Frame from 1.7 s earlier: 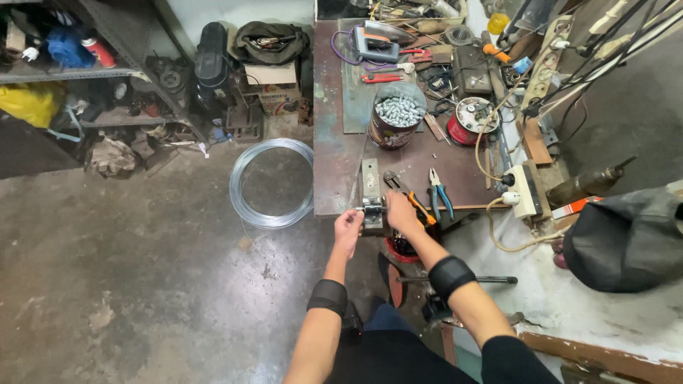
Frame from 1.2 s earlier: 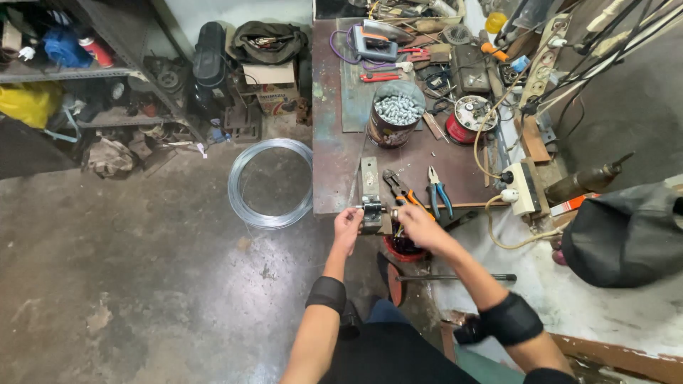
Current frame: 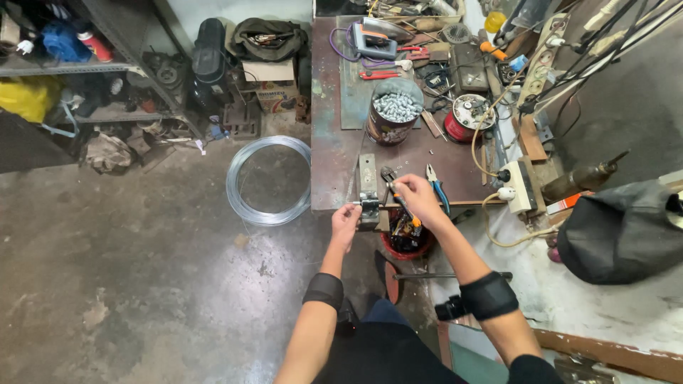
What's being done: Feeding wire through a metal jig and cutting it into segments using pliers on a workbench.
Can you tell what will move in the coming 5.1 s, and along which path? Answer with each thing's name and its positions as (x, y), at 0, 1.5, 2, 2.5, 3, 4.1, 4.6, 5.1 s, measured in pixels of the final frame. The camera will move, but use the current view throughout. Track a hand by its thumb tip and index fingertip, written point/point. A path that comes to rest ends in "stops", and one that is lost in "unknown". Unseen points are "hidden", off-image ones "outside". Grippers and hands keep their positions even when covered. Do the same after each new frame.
metal crank handle of the jig: (387, 195) (390, 204) (381, 197) (388, 213) (384, 204) (384, 218) (385, 186) (383, 217)
right hand: (397, 185)/(393, 184) (399, 205)/(393, 203) (384, 189)/(383, 187) (399, 219)/(395, 214) (389, 203)/(388, 202) (391, 232)/(389, 225) (392, 174)/(389, 170) (387, 227)/(388, 221)

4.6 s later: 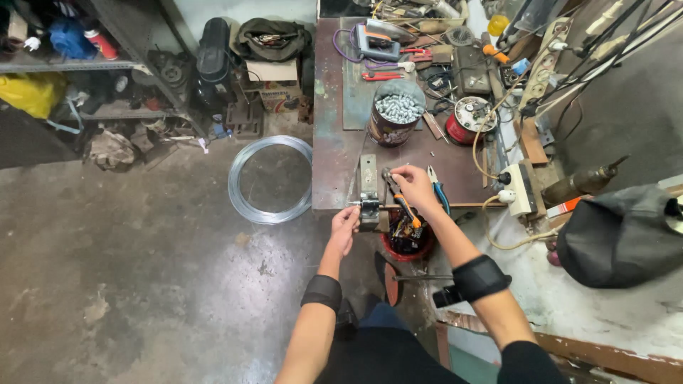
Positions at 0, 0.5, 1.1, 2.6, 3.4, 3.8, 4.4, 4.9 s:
metal crank handle of the jig: (386, 189) (383, 220) (383, 191) (386, 223) (385, 214) (390, 216) (382, 212) (387, 201)
right hand: (393, 177)/(390, 173) (387, 230)/(388, 224) (389, 177)/(388, 173) (394, 239)/(391, 232) (388, 220)/(388, 214) (400, 219)/(397, 214) (388, 221)/(387, 217) (397, 198)/(395, 194)

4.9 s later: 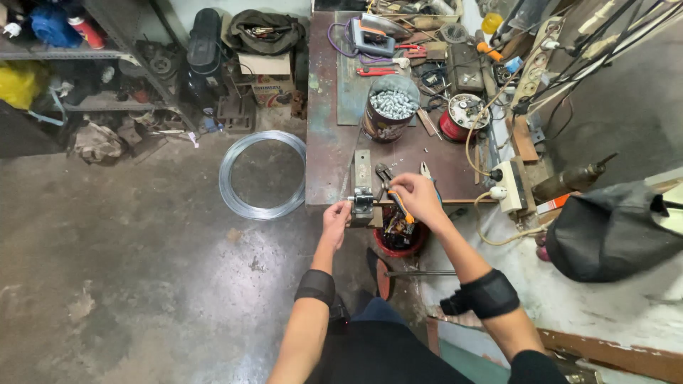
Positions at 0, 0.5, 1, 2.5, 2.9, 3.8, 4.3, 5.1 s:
metal crank handle of the jig: (383, 194) (376, 193) (377, 214) (386, 199) (385, 209) stops
left hand: (349, 203)/(353, 205) (348, 204)/(351, 204) (349, 203)/(351, 205) (358, 192)/(358, 195) (358, 197)/(359, 197) (353, 195)/(353, 194) stops
right hand: (393, 191)/(391, 187) (380, 186)/(380, 184) (382, 224)/(382, 221) (416, 189)/(382, 188) (404, 195)/(380, 207) (415, 192)/(381, 201) (395, 196)/(380, 201) (413, 186)/(376, 192)

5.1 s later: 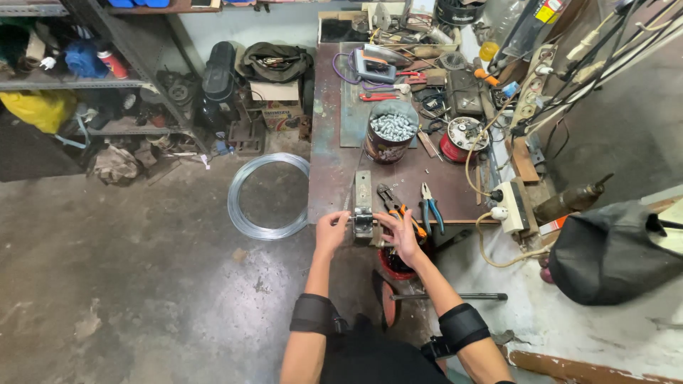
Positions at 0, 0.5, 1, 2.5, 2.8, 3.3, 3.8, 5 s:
length of thin steel wire: (353, 179) (355, 180) (352, 180) (349, 183) (306, 210) (308, 215) stops
orange and black wire cutters: (398, 210) (398, 210) (398, 210) (398, 210) (395, 209) (395, 211) (403, 223) (389, 223)
small coiled wire piece: hidden hidden hidden (334, 200) (378, 197) (380, 193) (377, 191) (374, 193)
left hand: (347, 214)/(349, 213) (349, 217)/(348, 214) (343, 214)/(345, 214) (338, 204)/(334, 196) (380, 200)/(372, 194) (373, 195)/(373, 193) stops
right hand: (409, 209)/(374, 213) (393, 209)/(374, 216) (398, 214)/(386, 215) (391, 236)/(398, 218) (391, 235)/(401, 214) (400, 225)/(405, 218) (412, 238)/(411, 235) (393, 231)/(391, 229)

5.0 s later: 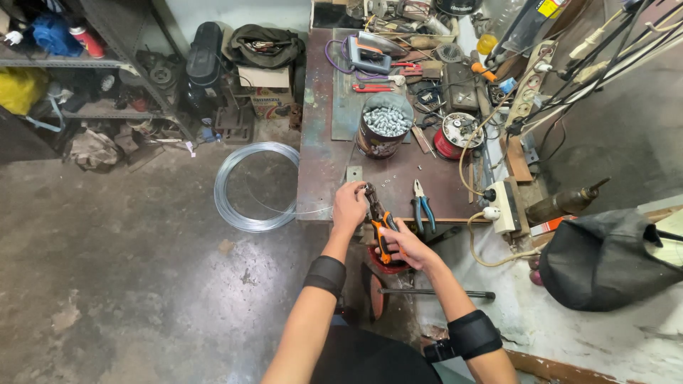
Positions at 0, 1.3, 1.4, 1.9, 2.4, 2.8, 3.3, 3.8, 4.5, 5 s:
length of thin steel wire: (298, 212) (297, 208) (297, 208) (296, 210) (295, 208) (296, 207) (296, 209) (290, 198) (299, 157) (304, 147)
orange and black wire cutters: (380, 221) (382, 225) (382, 224) (386, 223) (390, 209) stops
left hand: (362, 191)/(364, 183) (365, 192)/(366, 186) (364, 191)/(365, 186) (364, 190)/(363, 187) (364, 189)/(364, 186) (364, 189)/(365, 186) (361, 188)/(362, 185) (348, 178)/(347, 172) (351, 167)/(352, 165) (337, 168)/(339, 167)
right hand: (383, 228)/(382, 225) (370, 244)/(377, 250) (373, 243)/(379, 247) (381, 232)/(390, 235) (385, 222)/(404, 216) (381, 225)/(401, 214) (377, 233)/(389, 199) (375, 241)/(387, 193) stops

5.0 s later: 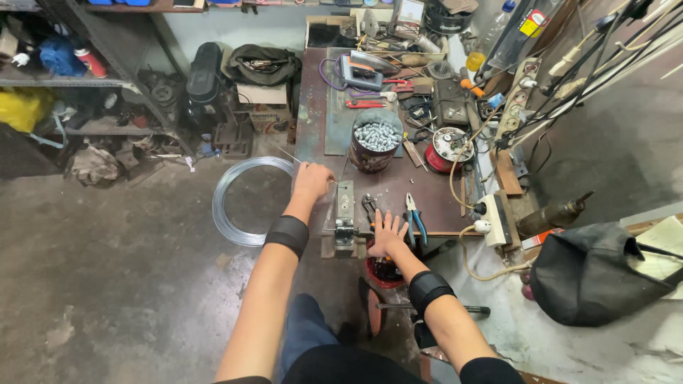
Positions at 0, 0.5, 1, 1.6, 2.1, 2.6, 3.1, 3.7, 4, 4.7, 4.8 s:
length of thin steel wire: (298, 161) (306, 164) (322, 151) stops
left hand: (331, 182)/(333, 181) (342, 185)/(345, 185) (374, 203)/(367, 182) (360, 196)/(355, 186) (358, 194)/(355, 186) (356, 193)/(356, 187) (364, 196)/(361, 190) (375, 205)/(373, 195) (372, 203)/(372, 192) (375, 208)/(370, 198) (374, 205)/(368, 196)
right hand: (368, 255)/(380, 208) (369, 254)/(380, 207) (368, 253)/(380, 208) (368, 234)/(381, 205) (374, 196)/(375, 187) (367, 193)/(365, 191) (375, 194)/(377, 190) (379, 198)/(378, 194) (376, 201)/(375, 197) (403, 230)/(417, 223) (404, 228)/(417, 224)

